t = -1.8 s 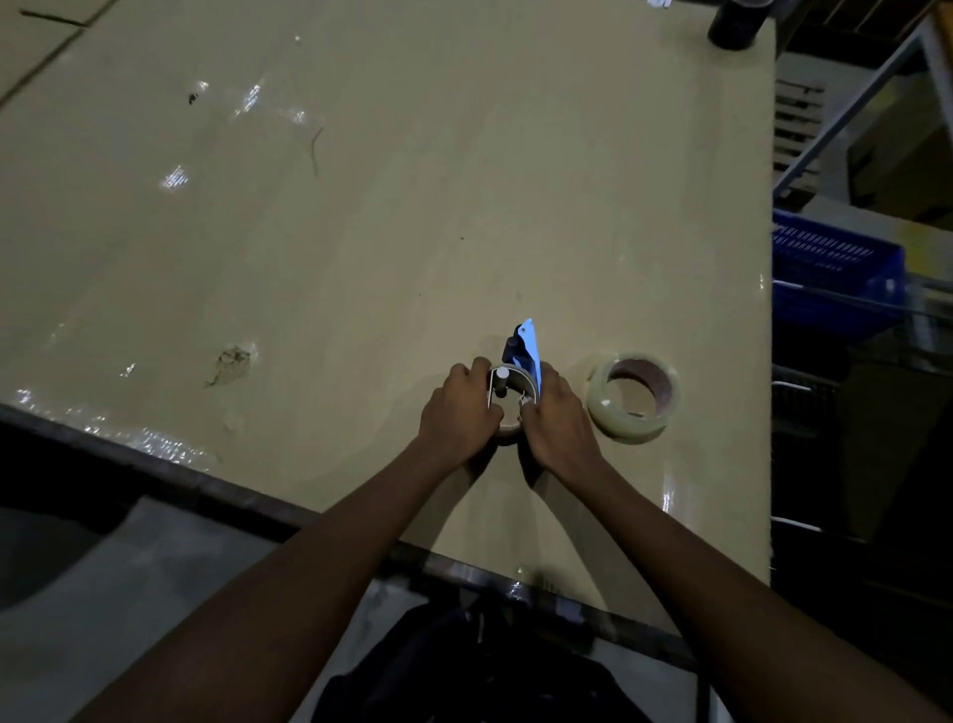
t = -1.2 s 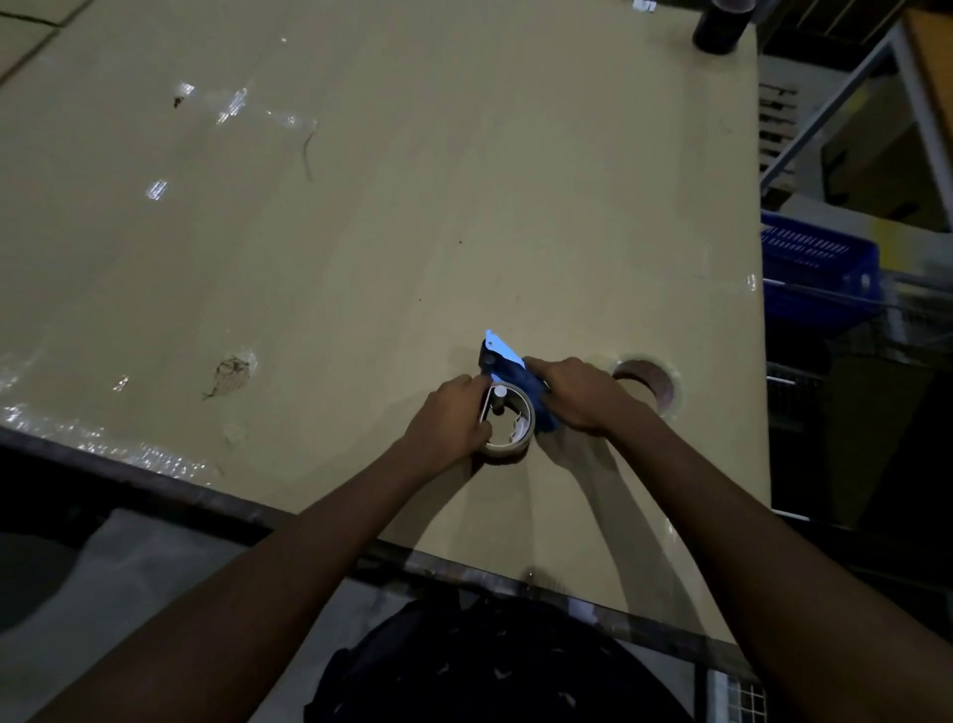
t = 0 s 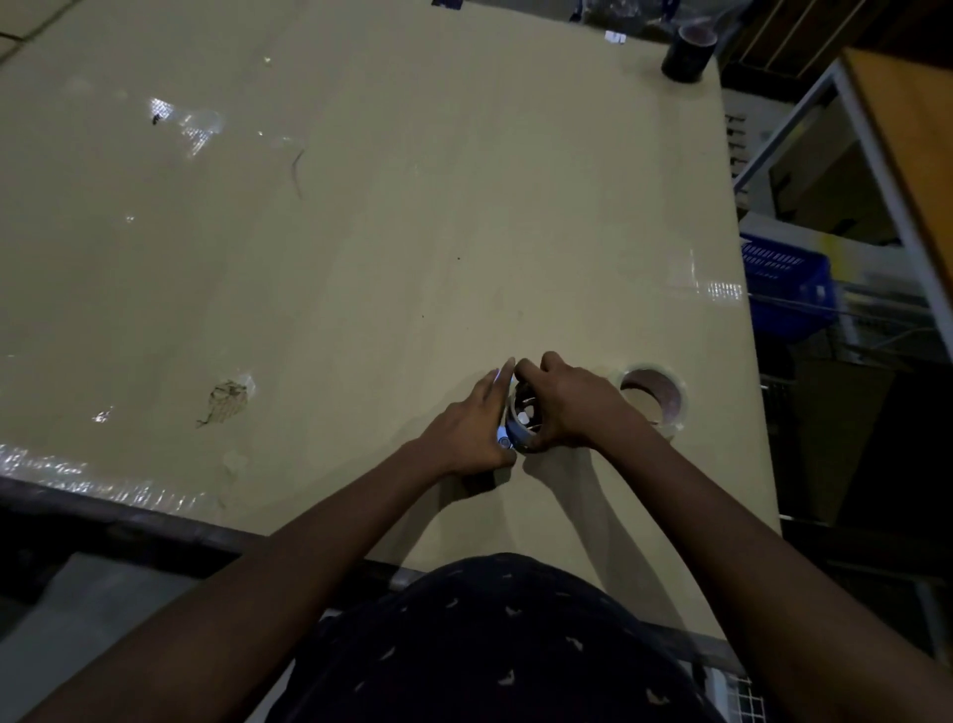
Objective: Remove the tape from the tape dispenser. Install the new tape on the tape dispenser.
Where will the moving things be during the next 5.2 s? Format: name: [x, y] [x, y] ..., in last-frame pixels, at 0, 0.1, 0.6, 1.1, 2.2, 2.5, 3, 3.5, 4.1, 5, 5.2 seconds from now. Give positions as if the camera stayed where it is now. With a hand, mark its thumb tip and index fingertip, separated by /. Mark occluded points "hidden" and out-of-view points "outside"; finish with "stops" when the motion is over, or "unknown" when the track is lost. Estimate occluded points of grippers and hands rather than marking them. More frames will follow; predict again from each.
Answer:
blue tape dispenser: [511, 423] [510, 421] [511, 410] [494, 407] [513, 401] [515, 401] [501, 401] [471, 410] stops
empty cardboard tape core: [532, 410] [531, 403] [550, 326] [538, 334] [544, 330] stops
full roll of clear tape: [649, 402] [649, 402] [649, 402] [649, 402] [637, 405] [635, 402] [540, 402] [513, 416] stops
left hand: [511, 453]/[515, 358] [513, 454]/[517, 355] [498, 445]/[497, 359] [460, 420]/[471, 386] [497, 409]/[500, 361] [503, 409]/[503, 359] [522, 441]/[515, 346] [452, 395]/[456, 392] [436, 419]/[439, 417] stops
right hand: [520, 439]/[523, 375] [532, 437]/[526, 368] [542, 347]/[551, 291] [536, 353]/[539, 304] [605, 416]/[642, 344] [605, 412]/[642, 341] [547, 452]/[525, 333] [529, 465]/[484, 360] [542, 447]/[488, 366] stops

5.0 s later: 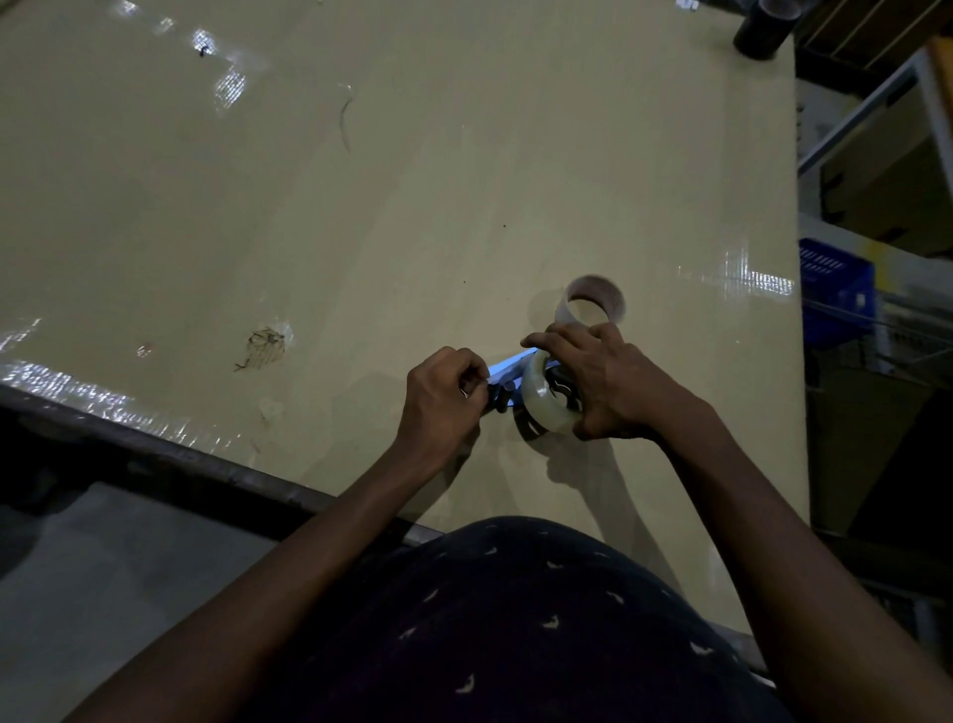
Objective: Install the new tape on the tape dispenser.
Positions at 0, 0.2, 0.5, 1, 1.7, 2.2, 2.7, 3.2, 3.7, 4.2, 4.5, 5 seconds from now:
left hand: [471, 385]/[480, 380] [472, 382]/[479, 377] [475, 390]/[480, 385] [479, 396]/[482, 394] [468, 405]/[470, 406] [462, 396]/[466, 396] [464, 395]/[467, 397] [462, 391]/[462, 393] [466, 387]/[471, 383] [460, 389]/[462, 390] stops
right hand: [578, 426]/[532, 339] [577, 425]/[533, 338] [575, 427]/[532, 340] [575, 433]/[531, 347] [573, 435]/[527, 364] [589, 425]/[532, 364] [589, 422]/[533, 364] [588, 426]/[534, 363] [588, 423]/[534, 363] [584, 425]/[534, 365] [587, 424]/[535, 365] [556, 401]/[540, 332]

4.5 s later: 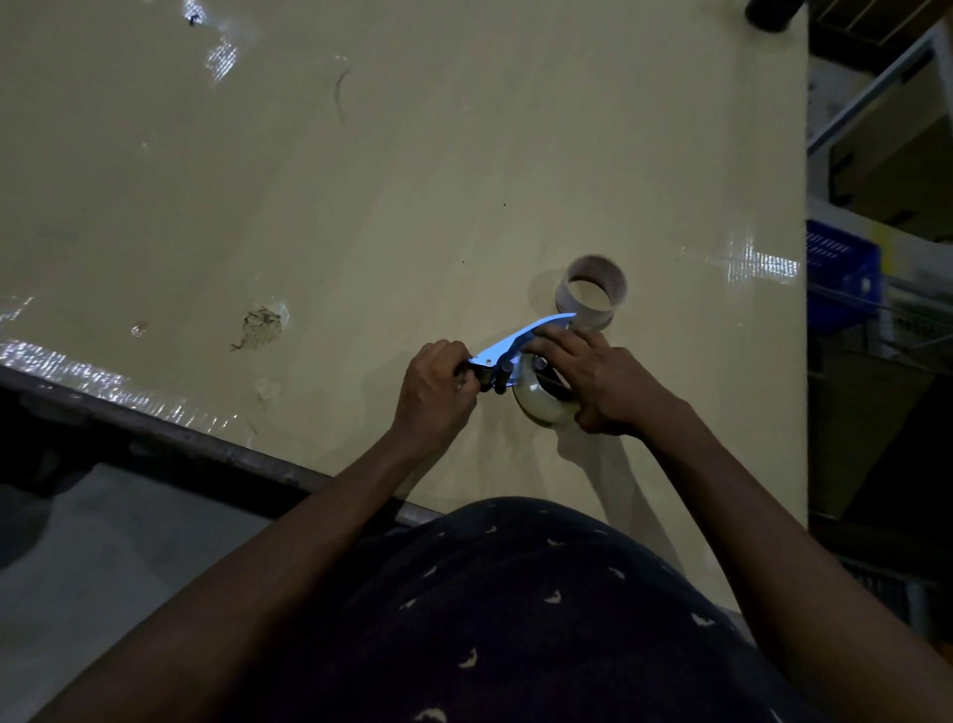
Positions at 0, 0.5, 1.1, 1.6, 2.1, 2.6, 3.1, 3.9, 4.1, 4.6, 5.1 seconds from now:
blue tape dispenser: [512, 352] [513, 356] [511, 357] [511, 356] [512, 357] [512, 355] [512, 356] [512, 356] [512, 356] [523, 310] [556, 314]
full roll of clear tape: [551, 385] [556, 379] [558, 376] [557, 377] [557, 377] [556, 377] [556, 377] [556, 377] [556, 378] [541, 356] [539, 366]
left hand: [459, 374]/[460, 376] [462, 375]/[462, 376] [459, 374]/[459, 373] [457, 373]/[455, 374] [457, 360]/[448, 375] [458, 377]/[458, 372] [462, 370]/[457, 375] [459, 376]/[460, 371] [467, 373]/[465, 370] [509, 312]/[477, 288] [536, 314]/[535, 261]
right hand: [586, 406]/[534, 347] [555, 383]/[540, 313] [576, 348]/[569, 331] [572, 345]/[565, 328] [568, 349]/[561, 328] [568, 346]/[560, 326] [569, 354]/[561, 329] [568, 344]/[560, 325] [570, 342]/[559, 322] [555, 327]/[579, 322] [578, 321]/[541, 334]

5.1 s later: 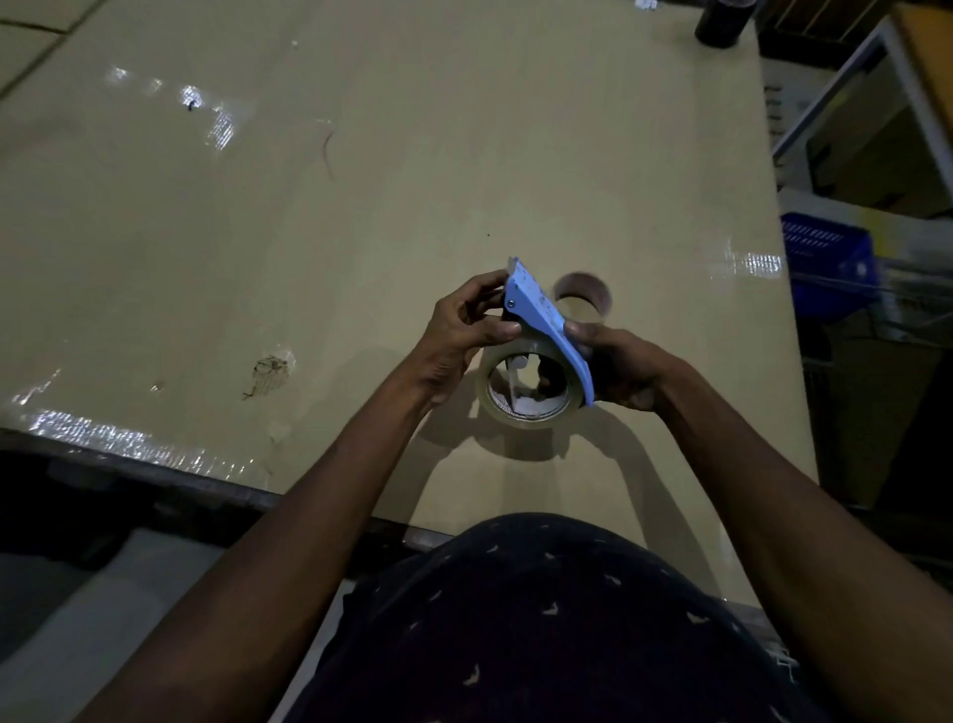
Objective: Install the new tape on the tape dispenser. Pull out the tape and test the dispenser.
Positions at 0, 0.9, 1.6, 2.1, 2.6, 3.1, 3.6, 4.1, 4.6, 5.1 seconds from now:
blue tape dispenser: [541, 331] [538, 305] [543, 309] [547, 298] [650, 130] outside outside outside [693, 4] [539, 366]
full roll of clear tape: [530, 382] hidden hidden hidden hidden hidden outside [655, 36] [606, 247] [581, 351]
left hand: [520, 333]/[516, 284] [511, 254]/[517, 237] [520, 260]/[494, 276] [528, 245]/[494, 258] [555, 104]/[519, 46] outside outside outside outside [488, 298]/[493, 275]
right hand: [560, 336]/[531, 351] [539, 314]/[544, 319] [548, 323]/[554, 322] [550, 312]/[560, 313] [656, 131]/[657, 166] outside outside outside [690, 20]/[669, 78] [543, 395]/[556, 379]

